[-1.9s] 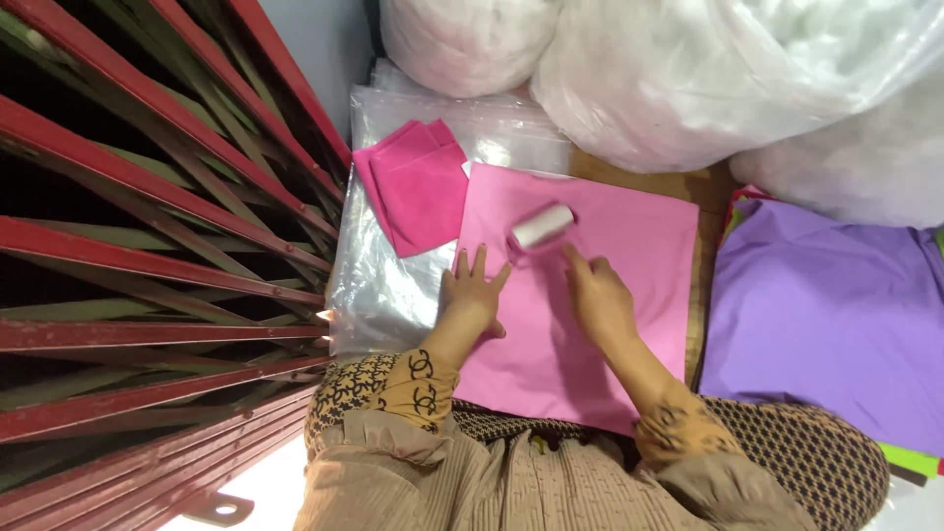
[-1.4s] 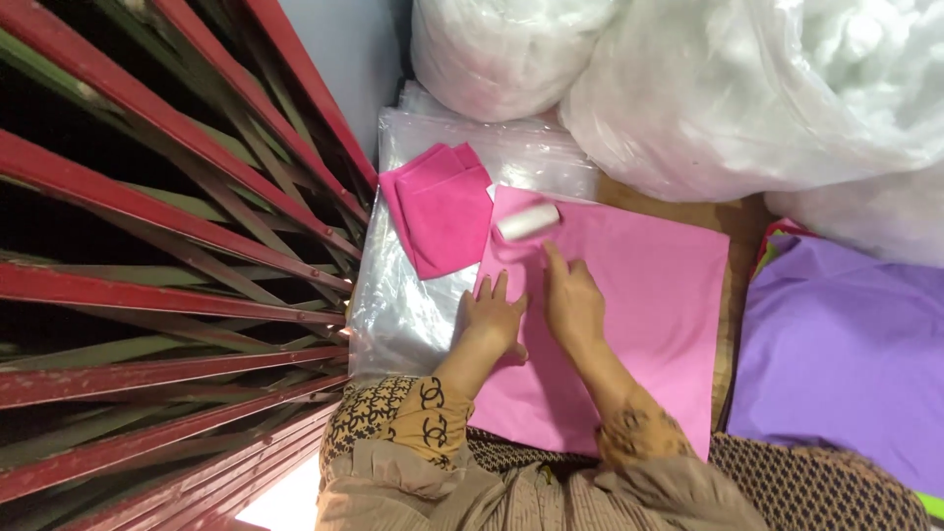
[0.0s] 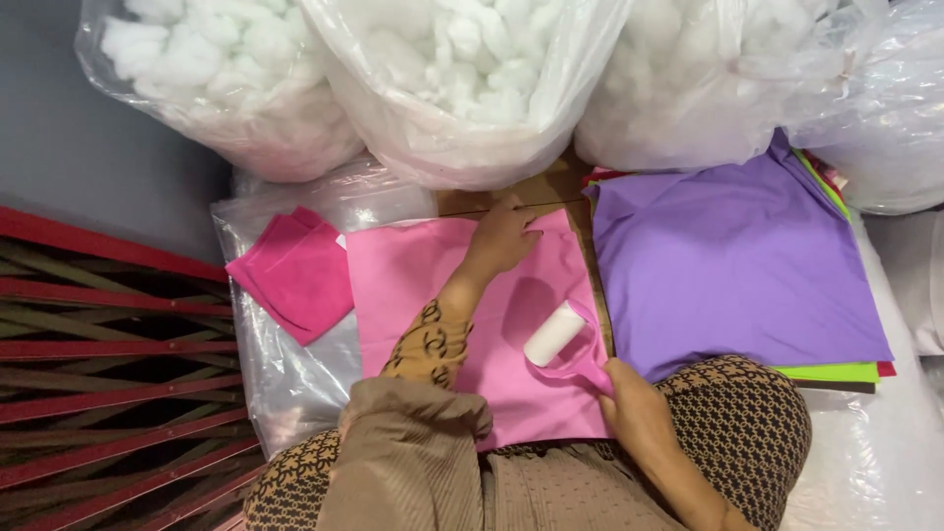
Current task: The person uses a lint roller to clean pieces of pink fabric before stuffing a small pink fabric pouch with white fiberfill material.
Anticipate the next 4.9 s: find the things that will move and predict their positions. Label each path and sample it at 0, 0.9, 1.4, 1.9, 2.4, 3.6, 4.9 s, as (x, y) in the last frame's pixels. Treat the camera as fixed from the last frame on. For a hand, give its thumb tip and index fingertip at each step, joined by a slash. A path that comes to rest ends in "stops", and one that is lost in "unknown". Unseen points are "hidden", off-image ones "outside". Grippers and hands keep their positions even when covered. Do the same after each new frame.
pink lint roller: (561, 341) (492, 215) (530, 266) (483, 248) (481, 275) (385, 324) (541, 336)
light pink fabric square: (479, 327) (468, 348) (451, 309) (457, 291) (447, 288) (447, 288) (459, 290)
left hand: (539, 232)/(533, 227) (337, 274)/(331, 273) (387, 294)/(371, 269) (429, 297)/(403, 249) (412, 368)/(385, 303) (346, 300)/(359, 288) (417, 266)/(406, 250)
right hand: (596, 387)/(600, 391) (585, 195)/(586, 216) (547, 313)/(562, 301) (515, 264)/(514, 237) (506, 299)/(513, 276) (413, 359)/(400, 332) (569, 382)/(575, 354)

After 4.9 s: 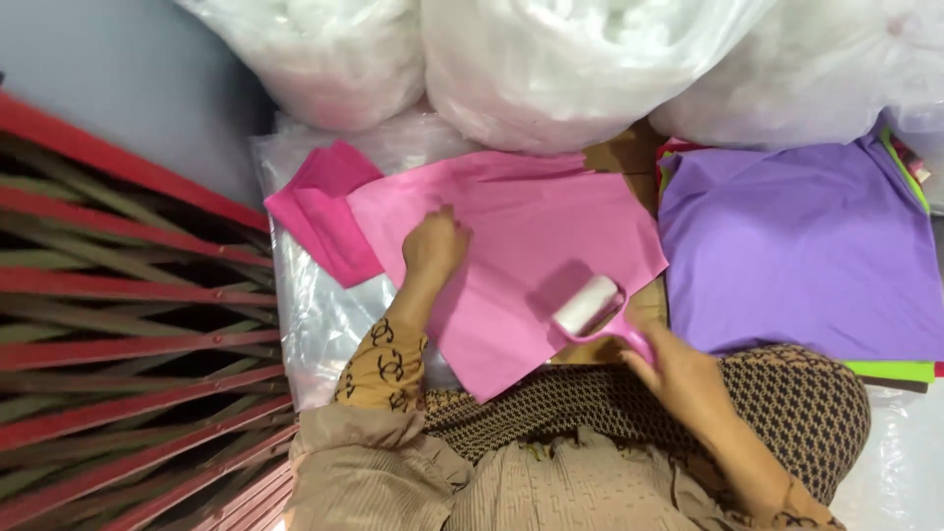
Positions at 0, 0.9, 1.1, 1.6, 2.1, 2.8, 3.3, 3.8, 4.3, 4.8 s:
pink lint roller: (593, 311) (582, 184) (546, 211) (566, 301) (488, 324) (509, 371) (578, 241) (543, 195) (530, 331) (472, 317)
light pink fabric square: (504, 258) (503, 237) stops
left hand: (463, 230)/(451, 213) (446, 178)/(421, 115) (436, 278)/(428, 238) (416, 289)/(415, 262) (398, 291)/(412, 257) (405, 289)/(416, 279) (474, 306)/(470, 270) (421, 258)/(419, 235) (398, 252)/(408, 239) (407, 266)/(413, 256)
right hand: (621, 359)/(628, 332) (628, 215)/(636, 190) (588, 241)/(591, 213) (603, 340)/(595, 313) (515, 369)/(507, 341) (549, 422)/(530, 390) (592, 288)/(599, 259) (565, 246)/(563, 220) (564, 372)/(556, 346) (508, 367)/(496, 338)

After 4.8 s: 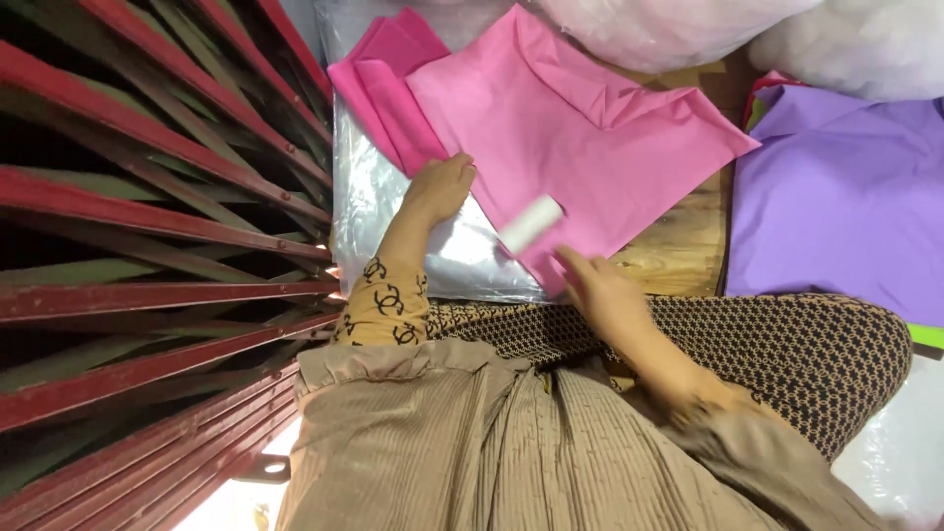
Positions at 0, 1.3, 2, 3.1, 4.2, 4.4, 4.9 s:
pink lint roller: (534, 230) (594, 210) (653, 209) (603, 171) (567, 149) (674, 81) (557, 201)
light pink fabric square: (568, 148) (568, 148) (568, 148) (529, 191) (532, 212) (563, 207) (560, 198)
left hand: (473, 168)/(473, 162) (502, 219)/(470, 156) (518, 227)/(473, 175) (451, 229)/(448, 201) (579, 192)/(563, 184) (516, 209)/(503, 169) (465, 272)/(456, 200)
right hand: (563, 283)/(556, 254) (622, 260)/(615, 235) (677, 254)/(670, 227) (634, 211)/(636, 204) (591, 181)/(592, 179) (712, 102)/(752, 64) (601, 203)/(592, 181)

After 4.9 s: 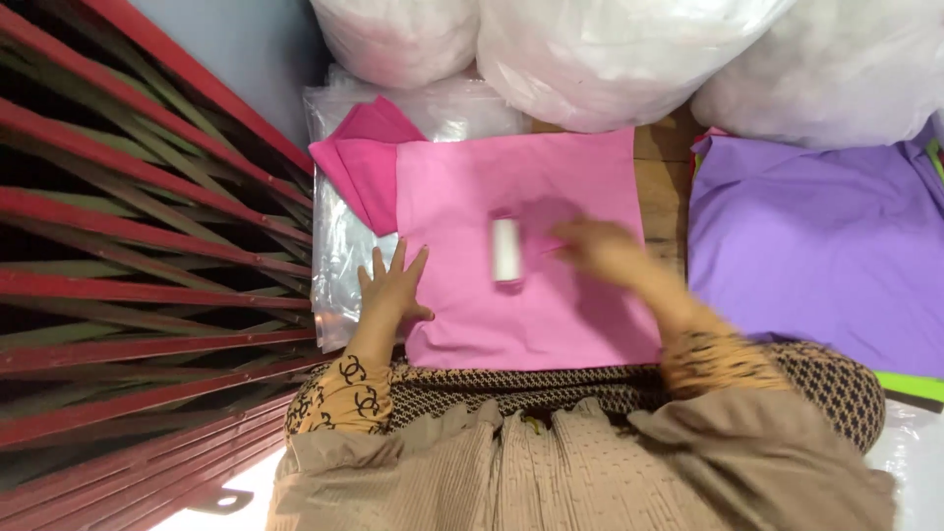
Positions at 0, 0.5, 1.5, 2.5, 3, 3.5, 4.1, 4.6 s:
pink lint roller: (512, 251) (511, 306) (677, 313) (514, 183) (634, 212) (571, 183) (646, 240) (906, 205)
light pink fabric square: (525, 251) (525, 251) (525, 251) (525, 251) (525, 251) (527, 249) (523, 245) (600, 183)
left hand: (434, 317)/(427, 250) (485, 332)/(463, 279) (478, 343)/(461, 271) (477, 271)/(467, 227) (453, 215)/(419, 180) (441, 202)/(397, 182) (433, 209)/(435, 197) (302, 227)/(298, 233)
right hand: (552, 253)/(545, 232) (550, 306)/(544, 290) (727, 324)/(723, 302) (555, 185)/(549, 175) (698, 208)/(687, 208) (616, 184)/(625, 151) (687, 274)/(692, 237) (903, 258)/outside

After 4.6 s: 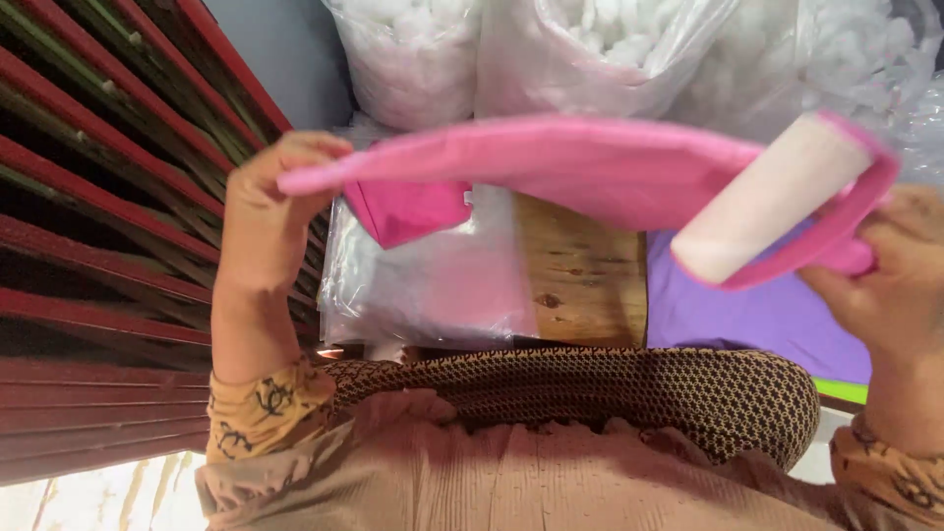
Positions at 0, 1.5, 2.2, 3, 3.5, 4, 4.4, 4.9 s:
pink lint roller: (785, 204) (626, 267) (636, 295) (560, 284) (639, 308) (549, 236) (526, 229) (616, 238)
light pink fabric square: (553, 165) (521, 253) stops
left hand: (342, 177)/(340, 177) (424, 259)/(431, 236) (471, 315)/(464, 269) (489, 313)/(482, 262) (495, 330)/(479, 275) (485, 331)/(477, 274) (479, 292)/(471, 269) (461, 265)/(452, 257)
right hand: (788, 243)/(826, 221) (658, 275)/(664, 260) (674, 301)/(675, 291) (597, 290)/(595, 278) (677, 314)/(678, 300) (583, 234)/(575, 225) (560, 228)/(558, 219) (661, 251)/(661, 240)

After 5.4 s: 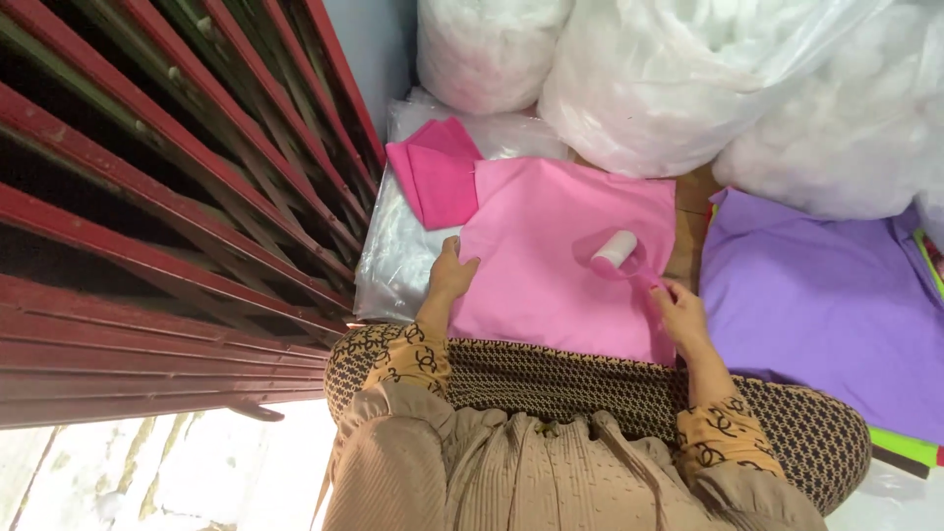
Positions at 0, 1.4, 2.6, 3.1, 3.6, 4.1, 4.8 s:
pink lint roller: (619, 254) (583, 227) (665, 333) (648, 327) (711, 279) (752, 215) (533, 202)
light pink fabric square: (565, 258) (567, 290) (567, 290) (570, 290) (638, 232) (664, 249) (581, 246)
left hand: (479, 260)/(457, 240) (524, 283)/(528, 230) (646, 252)/(650, 229) (681, 249)/(670, 241) (660, 146)/(616, 158) (526, 159)/(525, 163) (473, 236)/(473, 207)
right hand: (653, 289)/(651, 285) (611, 231)/(619, 227) (696, 378)/(673, 369) (668, 374)/(655, 369) (775, 319)/(763, 300) (868, 227)/(869, 193) (560, 225)/(566, 206)

